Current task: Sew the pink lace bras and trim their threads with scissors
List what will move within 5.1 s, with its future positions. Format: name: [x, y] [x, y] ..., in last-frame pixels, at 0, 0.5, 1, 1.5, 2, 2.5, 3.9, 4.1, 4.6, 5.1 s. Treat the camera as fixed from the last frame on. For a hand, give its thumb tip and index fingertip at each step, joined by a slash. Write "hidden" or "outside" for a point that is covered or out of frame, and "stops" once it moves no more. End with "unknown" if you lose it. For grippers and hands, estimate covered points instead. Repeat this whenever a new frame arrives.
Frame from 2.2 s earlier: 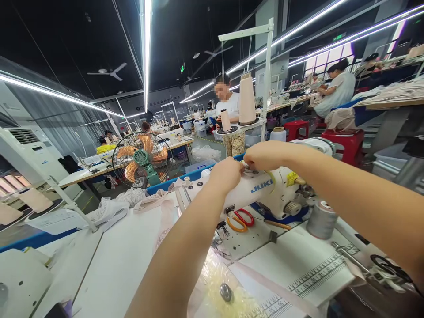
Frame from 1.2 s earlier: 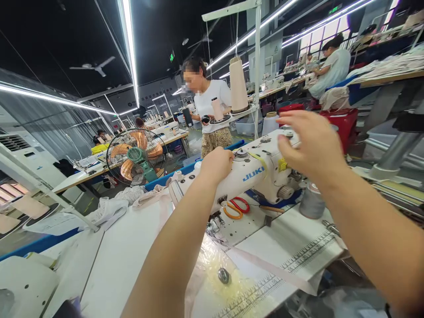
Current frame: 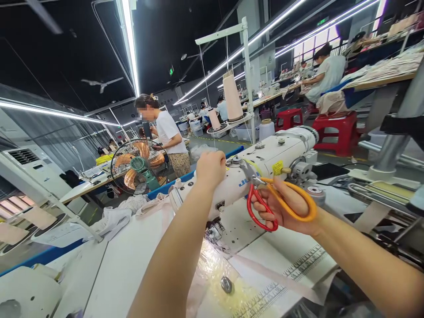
red and orange scissors: [273, 197] [278, 223] [235, 234] [252, 235] stops
metal bobbin case: [227, 284] [227, 284] [227, 284] [227, 284] [230, 289] outside outside outside outside outside
left hand: [221, 160]/[224, 163] [217, 156]/[220, 158] [238, 263]/[240, 267] outside outside/[240, 309] outside outside outside outside outside
right hand: [267, 174]/[260, 201] [262, 228]/[270, 226] [237, 231]/[238, 232] outside outside outside outside outside outside outside

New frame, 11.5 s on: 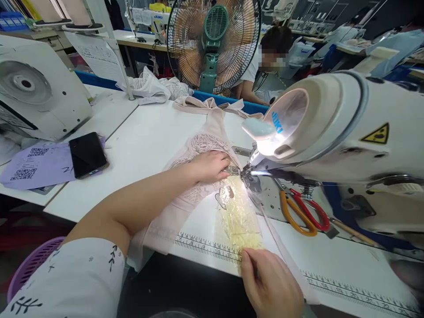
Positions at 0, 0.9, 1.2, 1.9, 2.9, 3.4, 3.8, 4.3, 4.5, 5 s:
pink lace bra: [195, 172] [193, 167] [194, 152] [194, 164] [186, 187] [194, 186] [192, 185] [189, 183] [189, 186] [191, 179]
left hand: [228, 174]/[229, 165] [224, 170]/[223, 161] [226, 164]/[225, 156] [225, 168]/[223, 162] [212, 195]/[208, 193] [239, 164]/[242, 163] unknown
right hand: [245, 254]/[244, 256] [245, 250]/[242, 255] [269, 288]/[258, 284] outside [215, 229]/[213, 225] [214, 229]/[210, 225] [215, 230]/[210, 226] [218, 228]/[211, 226] [218, 227]/[212, 226] [219, 225]/[213, 226]

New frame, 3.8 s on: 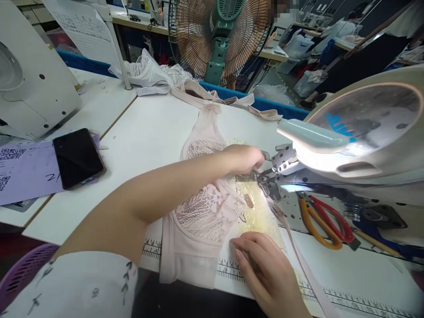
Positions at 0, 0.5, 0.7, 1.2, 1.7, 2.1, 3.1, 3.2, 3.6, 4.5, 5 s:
pink lace bra: [203, 192] [200, 191] [200, 194] [206, 188] [206, 203] [231, 209] [233, 208] [234, 206] [233, 205] [234, 192] [234, 184]
right hand: [239, 252]/[232, 246] [243, 249]/[235, 246] [244, 249]/[236, 247] [247, 247]/[237, 248] [238, 258]/[226, 261] [288, 268]/[275, 270] [290, 266]/[280, 270] [294, 263]/[283, 267] [294, 261]/[279, 261] [289, 241]/[275, 239] [285, 231]/[272, 232]

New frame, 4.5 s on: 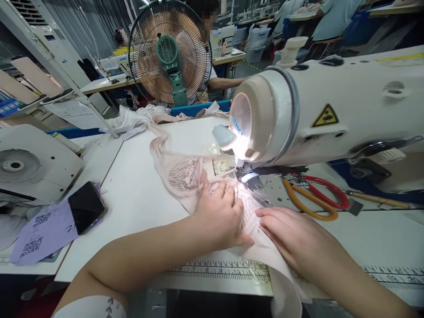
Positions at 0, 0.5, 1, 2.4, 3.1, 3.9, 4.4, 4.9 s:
pink lace bra: [215, 196] [214, 189] [219, 179] [216, 165] [215, 155] [209, 146] [207, 142] [207, 142]
left hand: [257, 240]/[241, 199] [240, 227]/[231, 192] [225, 210]/[223, 179] [260, 260]/[252, 242] [250, 239]/[248, 224] [247, 223]/[240, 215] [239, 205]/[239, 206] [240, 208]/[238, 202]
right hand: [271, 227]/[263, 230] [264, 220]/[258, 224] [253, 213]/[259, 222] [310, 271]/[281, 266] [295, 245]/[266, 239] [266, 208]/[254, 207] [261, 201]/[256, 203] [272, 223]/[260, 223]

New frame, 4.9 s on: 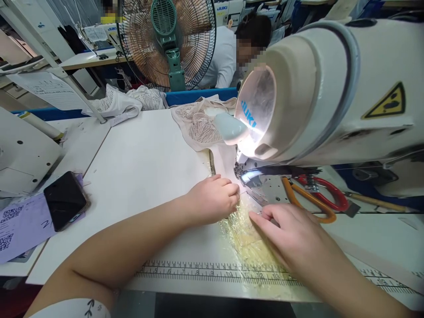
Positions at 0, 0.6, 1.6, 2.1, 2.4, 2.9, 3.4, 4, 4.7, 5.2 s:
pink lace bra: [204, 133] [206, 126] [214, 154] [216, 153] [215, 151] [204, 128] [198, 120] [200, 126] [199, 132] [198, 129]
pink elastic strip: [368, 256] [368, 256] [348, 242] [321, 225] [336, 230] [388, 247] [289, 210] [281, 218] [282, 219] [281, 225]
left hand: [236, 206]/[233, 199] [231, 196]/[233, 180] [228, 188]/[230, 173] [232, 190]/[233, 175] [230, 192]/[232, 176] [219, 166]/[215, 172] [221, 144]/[224, 141] [213, 146]/[221, 147] [203, 150]/[215, 148] [203, 150]/[214, 148]
right hand: [269, 224]/[256, 223] [268, 245]/[251, 236] outside outside unknown

